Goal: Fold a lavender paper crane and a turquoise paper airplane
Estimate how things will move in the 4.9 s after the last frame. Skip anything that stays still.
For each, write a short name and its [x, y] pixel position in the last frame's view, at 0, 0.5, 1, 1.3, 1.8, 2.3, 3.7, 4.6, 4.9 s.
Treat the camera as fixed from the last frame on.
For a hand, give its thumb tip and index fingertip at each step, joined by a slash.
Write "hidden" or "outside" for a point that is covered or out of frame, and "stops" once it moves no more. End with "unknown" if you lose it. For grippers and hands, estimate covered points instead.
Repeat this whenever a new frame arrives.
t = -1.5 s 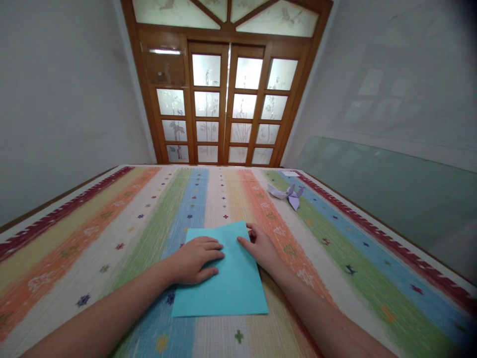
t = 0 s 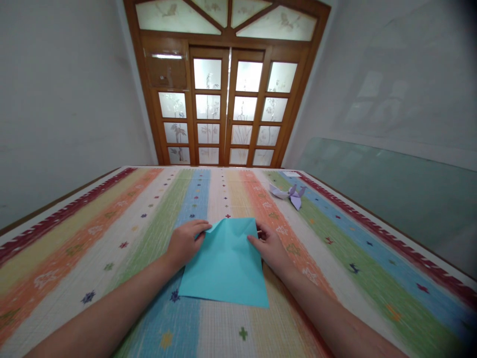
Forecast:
turquoise paper sheet: [225, 260] [226, 274] [226, 277] [226, 282] [227, 285] [227, 287] [226, 289] stops
left hand: [204, 234]/[212, 228] [211, 250]/[220, 245] [215, 252]/[223, 248] [214, 248]/[221, 247] [214, 260]/[222, 254] [216, 267]/[224, 260] [217, 272]/[227, 262] stops
right hand: [249, 237]/[247, 224] [249, 242]/[243, 230] [245, 250]/[235, 244] [243, 239]/[247, 244] [250, 251]/[243, 251] [239, 268]/[233, 260] [240, 271]/[228, 258] [241, 271]/[232, 264] [242, 269]/[231, 267]

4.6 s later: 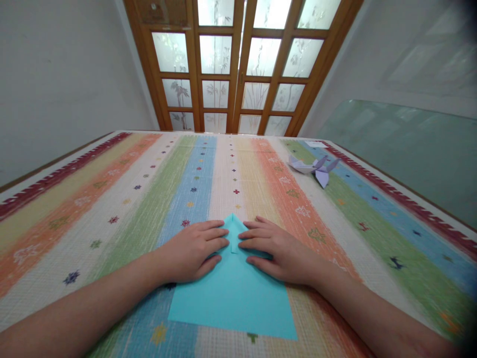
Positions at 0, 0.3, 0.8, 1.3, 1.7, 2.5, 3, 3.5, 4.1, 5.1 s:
right hand: [252, 260]/[240, 251] [252, 258]/[239, 253] [251, 260]/[241, 257] [250, 250]/[239, 242] [247, 252]/[237, 228] [250, 254]/[236, 235] [248, 253]/[236, 236] [249, 254]/[236, 238] stops

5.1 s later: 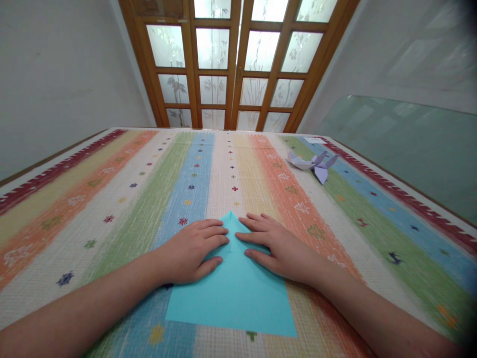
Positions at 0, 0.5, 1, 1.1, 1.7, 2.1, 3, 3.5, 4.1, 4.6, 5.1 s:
turquoise paper sheet: [230, 279] [231, 279] [230, 278] [230, 279] [230, 279] [231, 279] [239, 294] stops

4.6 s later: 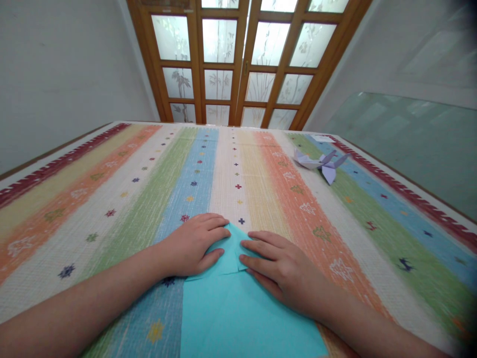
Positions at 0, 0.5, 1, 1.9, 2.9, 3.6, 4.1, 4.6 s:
left hand: [222, 253]/[232, 236] [222, 252]/[233, 239] [223, 254]/[234, 241] [227, 272]/[234, 248] [227, 269]/[235, 248] [228, 258]/[234, 248] stops

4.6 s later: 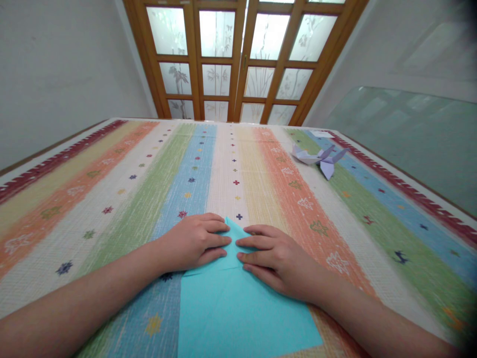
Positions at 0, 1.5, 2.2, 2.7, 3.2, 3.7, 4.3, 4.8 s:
right hand: [247, 266]/[235, 260] [247, 265]/[236, 261] [247, 265]/[237, 262] [248, 267]/[238, 262] [248, 267]/[238, 263] [252, 257]/[242, 254] [242, 240]/[240, 242] [282, 265]/[278, 273]

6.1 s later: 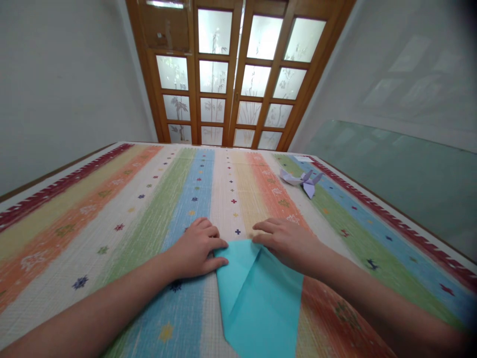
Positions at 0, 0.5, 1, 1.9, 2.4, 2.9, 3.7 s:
turquoise paper sheet: [260, 293] [261, 295] [262, 288] [249, 237] stops
left hand: [228, 263]/[229, 248] [229, 263]/[227, 249] [227, 258]/[219, 254] [227, 271]/[237, 265] [219, 262]/[236, 262] [217, 265]/[234, 271] [219, 270]/[234, 272]
right hand: [263, 242]/[254, 243] [246, 278]/[259, 290] [246, 273]/[251, 274] [253, 242]/[256, 246] stops

